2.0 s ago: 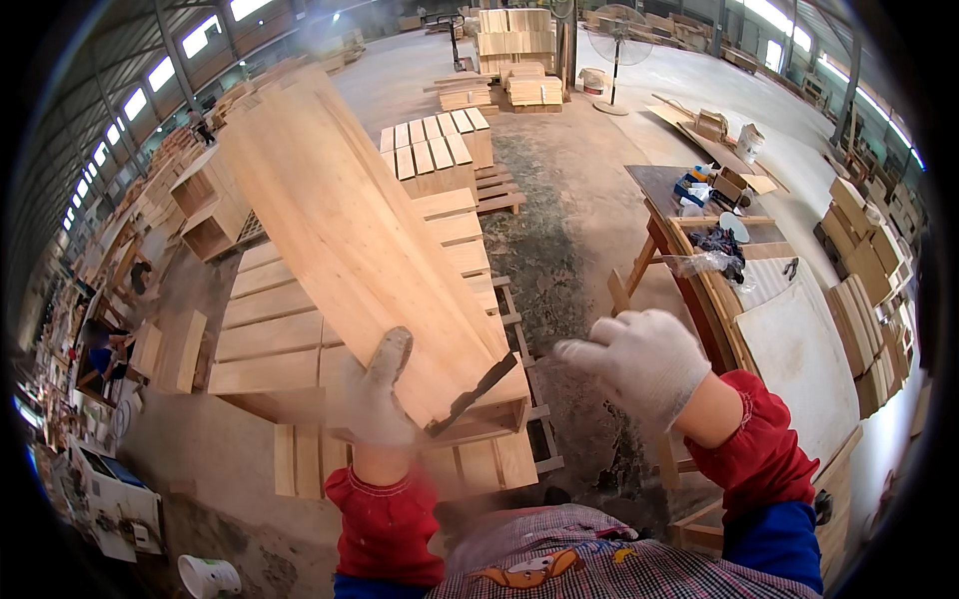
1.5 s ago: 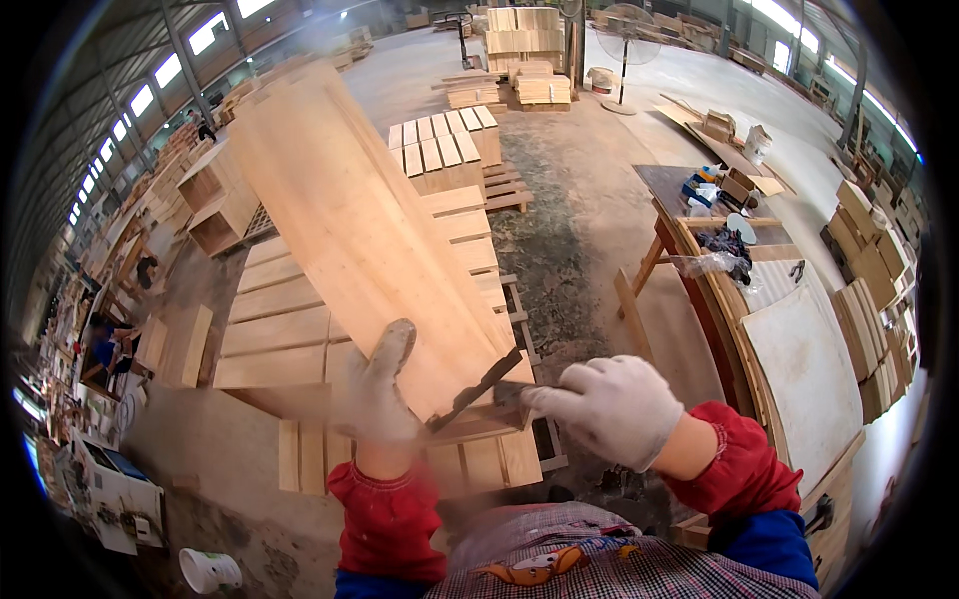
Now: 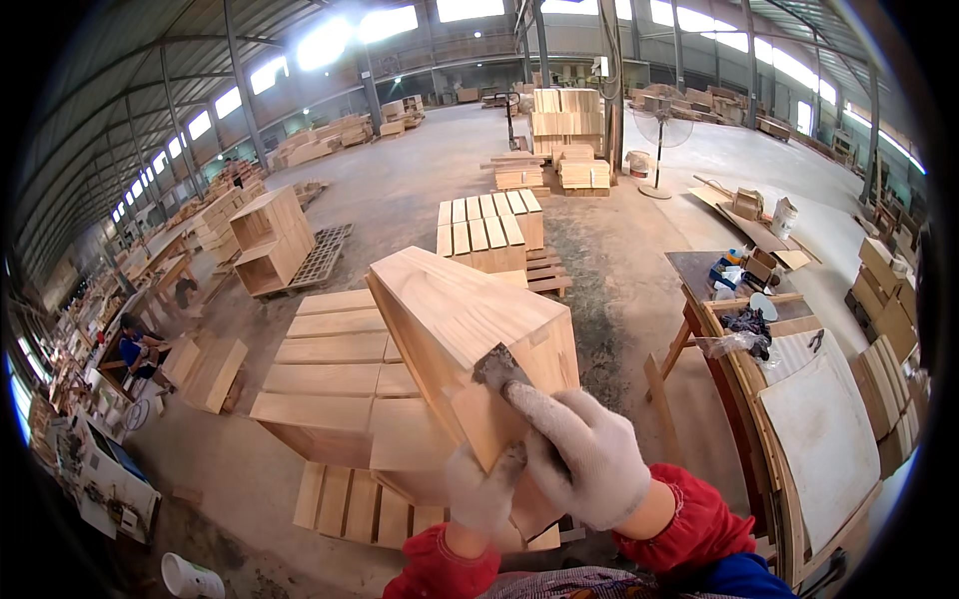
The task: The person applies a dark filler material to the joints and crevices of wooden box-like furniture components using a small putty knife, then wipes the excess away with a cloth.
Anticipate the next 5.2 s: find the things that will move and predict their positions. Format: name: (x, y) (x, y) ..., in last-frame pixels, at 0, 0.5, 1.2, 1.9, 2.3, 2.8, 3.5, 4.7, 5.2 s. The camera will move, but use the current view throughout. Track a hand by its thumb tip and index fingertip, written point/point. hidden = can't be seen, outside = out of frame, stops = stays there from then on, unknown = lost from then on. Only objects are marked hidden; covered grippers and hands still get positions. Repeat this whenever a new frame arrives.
wooden drawer box: (472, 367) (476, 366) (479, 375) (481, 378) (484, 380) (488, 376) (485, 377) (484, 373) (490, 390)
small putty knife: (518, 392) (527, 398) (619, 342) (533, 385) (554, 373) (574, 356) (544, 393) (513, 415) (599, 332)
left hand: (514, 445)/(513, 425) (517, 450)/(526, 435) (513, 455)/(514, 444) (513, 460)/(508, 435) (513, 460)/(506, 442) (509, 458)/(505, 459) (502, 468)/(502, 445) (503, 462)/(501, 438) (498, 474)/(498, 462)
right hand: (545, 443)/(525, 388) (597, 454)/(549, 402) (666, 364)/(624, 332) (600, 435)/(556, 388) (626, 414)/(585, 382) (618, 401)/(590, 356) (609, 441)/(561, 399) (580, 460)/(538, 428) (651, 389)/(627, 349)

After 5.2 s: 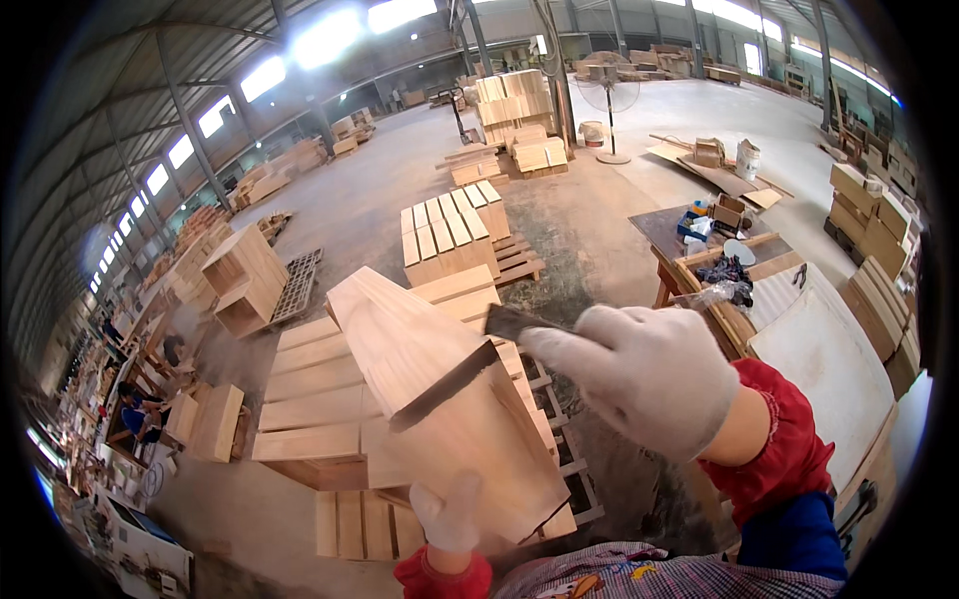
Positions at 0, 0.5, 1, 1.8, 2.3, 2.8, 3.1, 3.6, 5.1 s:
wooden drawer box: (447, 397) (366, 435) (341, 446) (337, 473) (340, 477) (391, 471) (458, 486) (510, 329) (514, 170)
small putty knife: (524, 326) (569, 348) (519, 416) (374, 383) (377, 394) (355, 575) (680, 508) (787, 426) (554, 176)
left hand: (471, 479)/(470, 466) (327, 526)/(328, 507) (279, 541)/(291, 538) outside/(316, 585) (419, 540)/(401, 513) (297, 559)/(302, 523) (320, 567)/(325, 533) (326, 362)/(328, 337) (524, 177)/(518, 177)
right hand: (596, 374)/(556, 339) (601, 370)/(568, 323) (526, 418)/(505, 398) (346, 384)/(349, 364) (346, 390)/(352, 372) (410, 582)/(370, 555) (695, 517)/(677, 503) (780, 428)/(771, 422) (550, 181)/(542, 180)

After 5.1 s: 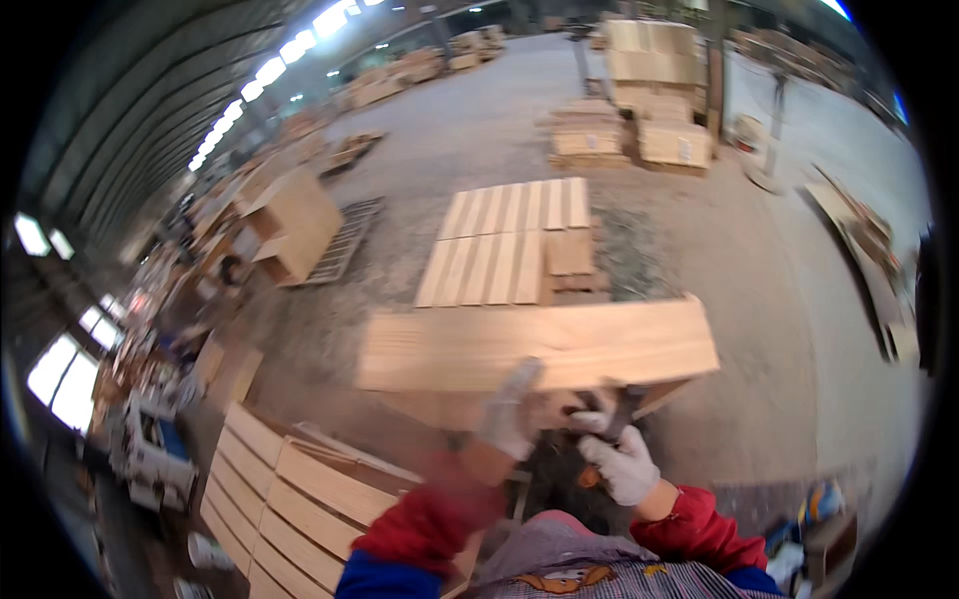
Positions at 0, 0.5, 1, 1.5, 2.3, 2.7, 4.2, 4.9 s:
wooden drawer box: (536, 356) (551, 283) (566, 258) (557, 254) (555, 257) (552, 258) (478, 332) hidden
small putty knife: (614, 427) (605, 313) (601, 282) (588, 272) (587, 276) (585, 276) (529, 424) (467, 590)
left hand: (547, 392)/(544, 367) (584, 329)/(592, 336) (472, 386)/(478, 388) (518, 347)/(523, 355) (530, 356)/(535, 366) (530, 353)/(535, 364) (537, 543)/(531, 541) outside
right hand: (590, 445)/(579, 423) (595, 303)/(595, 295) (591, 288)/(586, 283) (584, 281)/(578, 278) (582, 285)/(577, 283) (580, 284)/(574, 282) (538, 433)/(533, 439) outside

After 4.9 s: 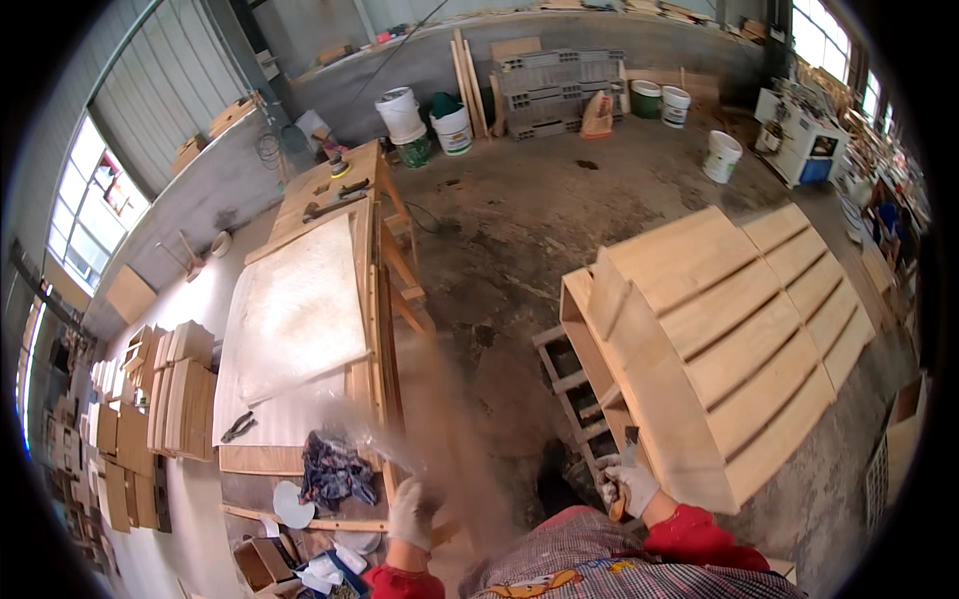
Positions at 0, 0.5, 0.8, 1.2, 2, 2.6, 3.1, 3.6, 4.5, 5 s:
small putty knife: (625, 472) (573, 345) (518, 264) (473, 181) (599, 184) (684, 304) hidden hidden hidden hidden
left hand: (423, 488)/(426, 478) (446, 333)/(450, 328) (386, 264)/(394, 261) (468, 193)/(468, 193) (498, 165)/(503, 169) (565, 110)/(582, 122) (536, 118)/(541, 126) (438, 113)/(438, 119) (317, 140)/(320, 143) (291, 111)/(287, 113)
right hand: (607, 473)/(599, 466) (560, 355)/(554, 351) (506, 266)/(502, 266) (465, 179)/(461, 180) (587, 190)/(593, 195) (677, 301)/(689, 313) (551, 119)/(536, 124) (445, 94)/(435, 108) (381, 103)/(378, 107) (344, 83)/(341, 86)

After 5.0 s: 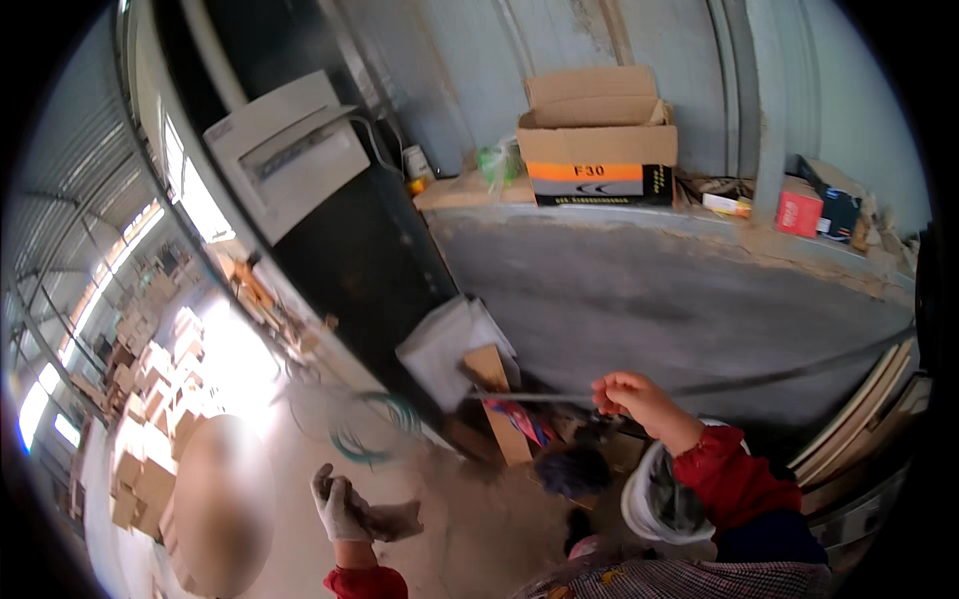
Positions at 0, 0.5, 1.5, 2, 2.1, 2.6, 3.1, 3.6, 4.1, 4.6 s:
smartphone in red case: hidden hidden hidden hidden hidden hidden (391, 185) (404, 243) (399, 266) (375, 280)
left hand: (340, 475)/(331, 467) (284, 310)/(264, 302) (317, 289)/(290, 283) (320, 290)/(290, 283) (320, 290)/(290, 282) (319, 301)/(288, 296) (293, 296)/(269, 290) (384, 283)/(379, 270) (400, 290)/(405, 280) (350, 289)/(391, 271)
right hand: (609, 386)/(596, 383) (417, 141)/(409, 136) (383, 106)/(380, 95) unknown

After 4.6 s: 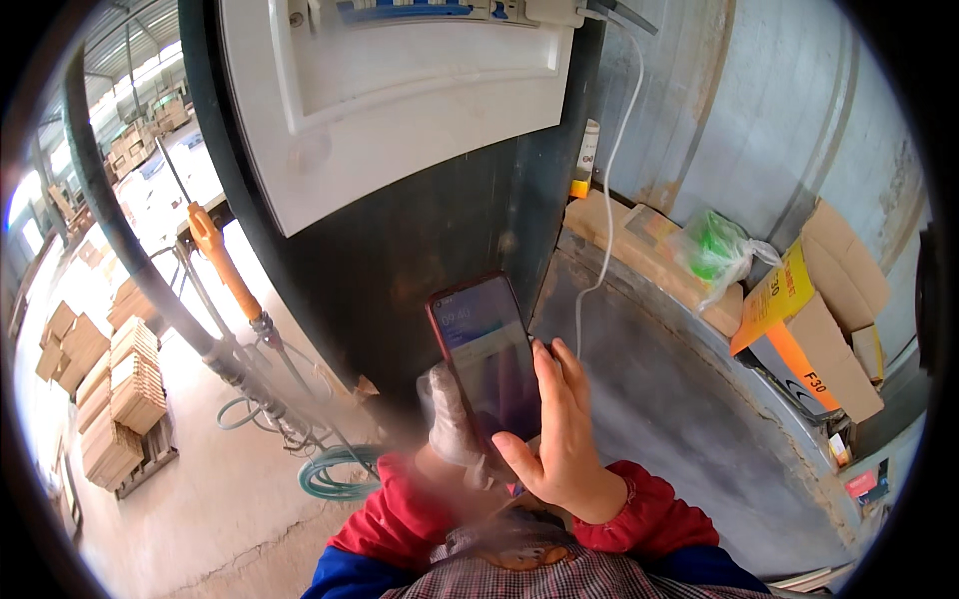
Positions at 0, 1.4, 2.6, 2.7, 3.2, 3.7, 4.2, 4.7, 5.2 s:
smartphone in red case: (489, 371) (473, 387) (620, 484) (621, 512) outside outside outside outside outside
white charger with cable: (611, 172) (583, 211) (566, 576) (560, 594) outside outside outside outside outside
left hand: (432, 368)/(507, 341) (409, 369)/(501, 356) (614, 463)/(626, 478) (621, 514)/(624, 510) outside outside outside outside outside
right hand: (498, 433)/(539, 354) (572, 13)/outside (590, 552)/(569, 544) (582, 572)/(565, 562) outside outside outside outside outside

